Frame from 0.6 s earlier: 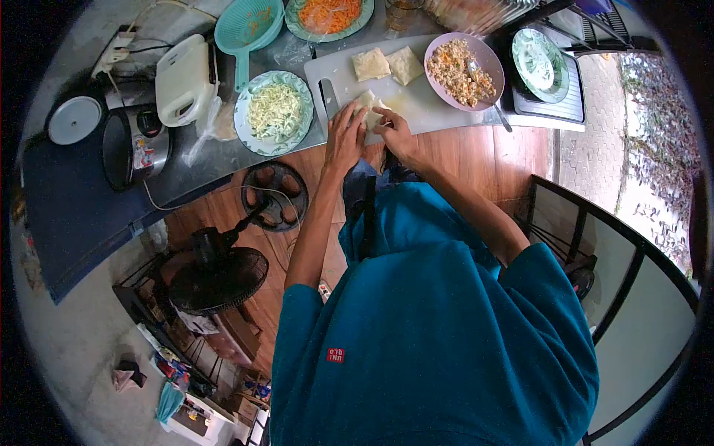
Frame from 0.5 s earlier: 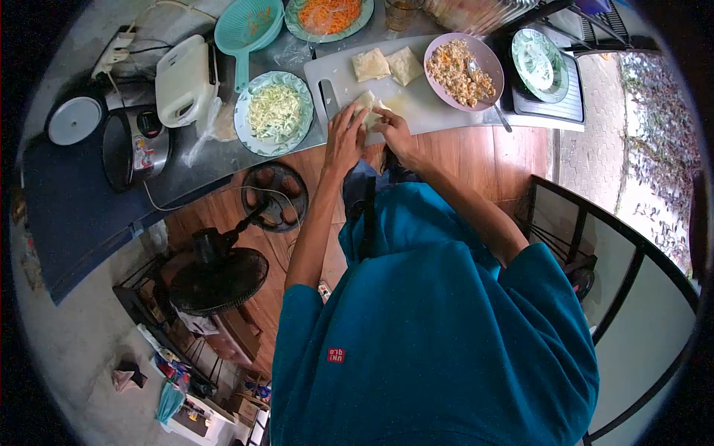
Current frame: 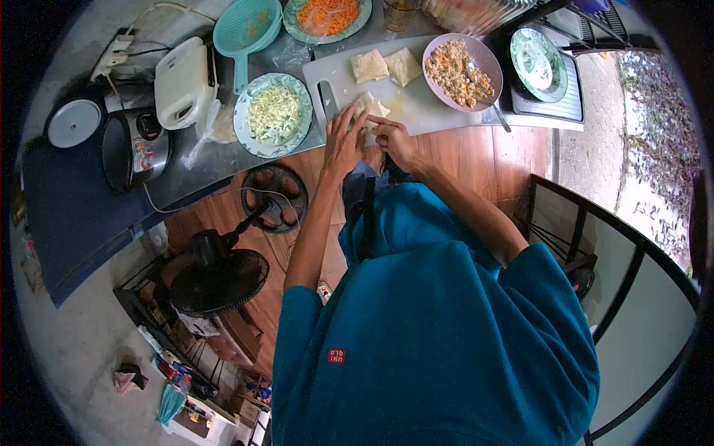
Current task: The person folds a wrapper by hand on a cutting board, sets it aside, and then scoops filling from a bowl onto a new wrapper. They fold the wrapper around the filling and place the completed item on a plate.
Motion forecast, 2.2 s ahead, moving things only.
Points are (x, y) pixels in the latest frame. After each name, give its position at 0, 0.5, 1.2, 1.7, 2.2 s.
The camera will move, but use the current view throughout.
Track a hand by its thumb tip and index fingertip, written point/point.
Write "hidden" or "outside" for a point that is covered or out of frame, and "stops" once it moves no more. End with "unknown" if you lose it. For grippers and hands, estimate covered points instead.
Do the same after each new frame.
right hand: (375, 131)/(366, 118) (393, 132)/(387, 107) (380, 115)/(365, 95) (382, 124)/(368, 107) (386, 118)/(376, 100)

